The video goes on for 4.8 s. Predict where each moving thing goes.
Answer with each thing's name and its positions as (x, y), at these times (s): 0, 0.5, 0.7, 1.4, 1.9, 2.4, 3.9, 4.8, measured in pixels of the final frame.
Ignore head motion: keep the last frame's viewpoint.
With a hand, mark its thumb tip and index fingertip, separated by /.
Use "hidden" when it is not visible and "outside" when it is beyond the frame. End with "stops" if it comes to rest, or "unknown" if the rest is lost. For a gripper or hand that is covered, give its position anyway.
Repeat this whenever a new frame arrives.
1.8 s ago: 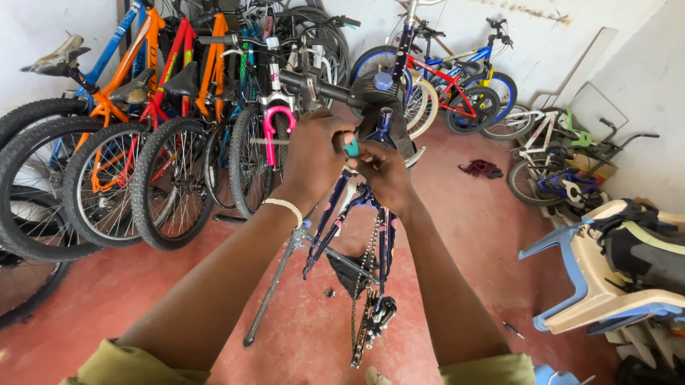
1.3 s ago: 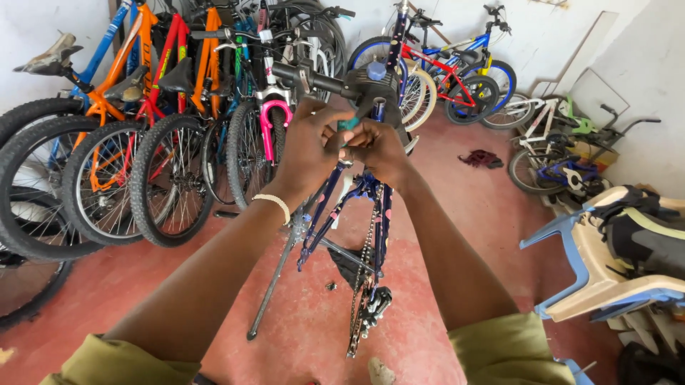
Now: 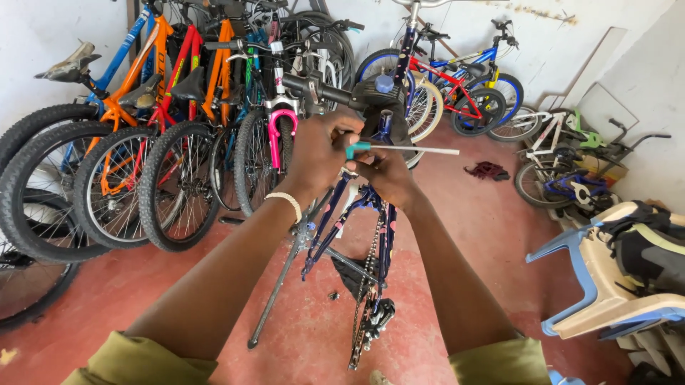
left hand: (356, 134)/(361, 125) (347, 133)/(362, 124) (354, 138)/(359, 127) (354, 135)/(363, 130) (344, 140)/(364, 142) (361, 136)/(345, 141) (376, 137)/(351, 149) (377, 152)/(371, 140)
right hand: (351, 168)/(353, 165) (345, 164)/(357, 153) (347, 162)/(346, 153) (349, 163)/(349, 148) (351, 163)/(353, 152) (356, 158)/(355, 149) (393, 166)/(398, 164) (388, 171)/(399, 167)

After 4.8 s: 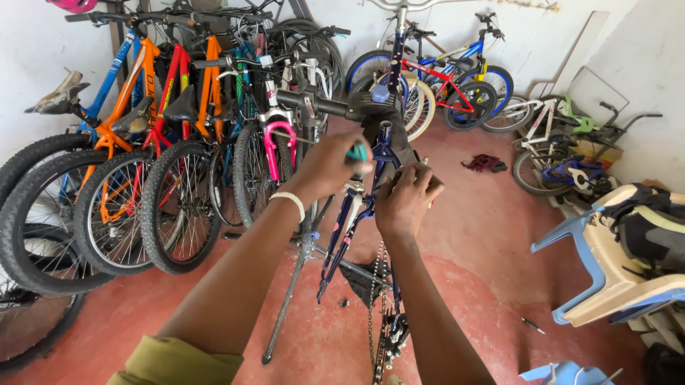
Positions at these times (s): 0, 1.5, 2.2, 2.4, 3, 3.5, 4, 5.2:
teal T-handle hex key: (358, 153) (430, 185) (411, 190) (386, 196) (371, 200) (366, 200) (354, 186) (332, 213)
silver V-brake arm: (354, 186) (354, 186) (361, 188) (362, 186) (363, 190) (362, 189) hidden (330, 182)
left hand: (375, 168)/(367, 156) (315, 191)/(323, 203) (352, 148)/(364, 190) (363, 149)/(366, 189) (364, 155)/(370, 188) (361, 158)/(376, 182) (349, 166)/(341, 189) (326, 215)/(328, 215)
right hand: (387, 183)/(398, 179) (415, 180)/(405, 177) (395, 183)/(388, 211) (375, 195)/(376, 215) (378, 214)/(374, 196) (379, 215)/(372, 192) (345, 207)/(361, 186) (348, 182)/(350, 178)

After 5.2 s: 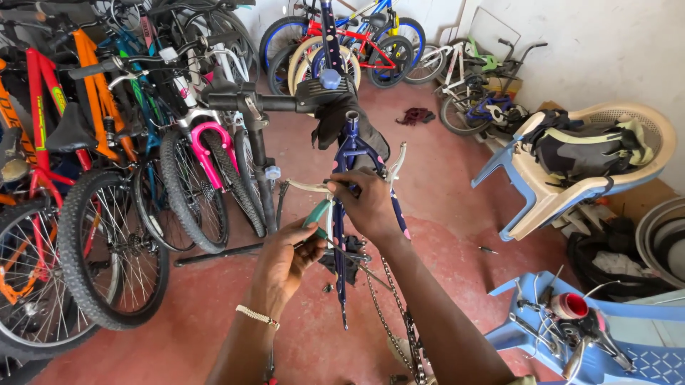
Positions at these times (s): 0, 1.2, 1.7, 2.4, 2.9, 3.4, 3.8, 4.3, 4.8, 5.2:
teal T-handle hex key: (317, 217) (314, 220) (318, 216) (323, 226) (327, 222) (304, 213) (290, 213) (315, 165) (328, 165) (328, 166)
silver V-brake arm: (310, 187) (309, 183) (308, 182) (312, 181) (310, 181) (309, 181) (314, 184) (335, 183) (343, 185) (342, 186)
left hand: (313, 223)/(312, 219) (311, 223)/(311, 216) (311, 221)/(313, 212) (340, 219)/(308, 201) (324, 199)/(311, 205) (304, 195)/(309, 203) (282, 199)/(289, 191) (325, 145)/(322, 158) (336, 151)/(333, 154) (340, 149)/(336, 155)
right hand: (331, 182)/(331, 176) (336, 183)/(329, 170) (334, 182)/(327, 171) (337, 183)/(329, 172) (339, 182)/(325, 170) (338, 182)/(326, 168) (344, 188)/(337, 174) (340, 197)/(348, 180) (359, 202)/(365, 178) (359, 184)/(354, 179)

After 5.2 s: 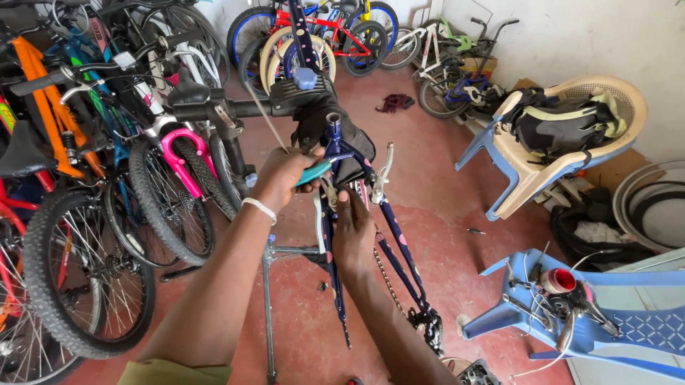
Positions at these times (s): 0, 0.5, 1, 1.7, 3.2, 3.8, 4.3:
left hand: (322, 153)/(318, 159) (329, 153)/(329, 165) (331, 154)/(327, 169) (330, 154)/(328, 169) (324, 152)/(323, 167) (318, 150)/(316, 167) (310, 153)/(311, 173)
right hand: (348, 192)/(341, 185) (344, 198)/(339, 181) (341, 190)/(346, 187) (342, 197)/(342, 197) (343, 200)/(342, 187) (316, 203)/(337, 173) (314, 192)/(333, 173)

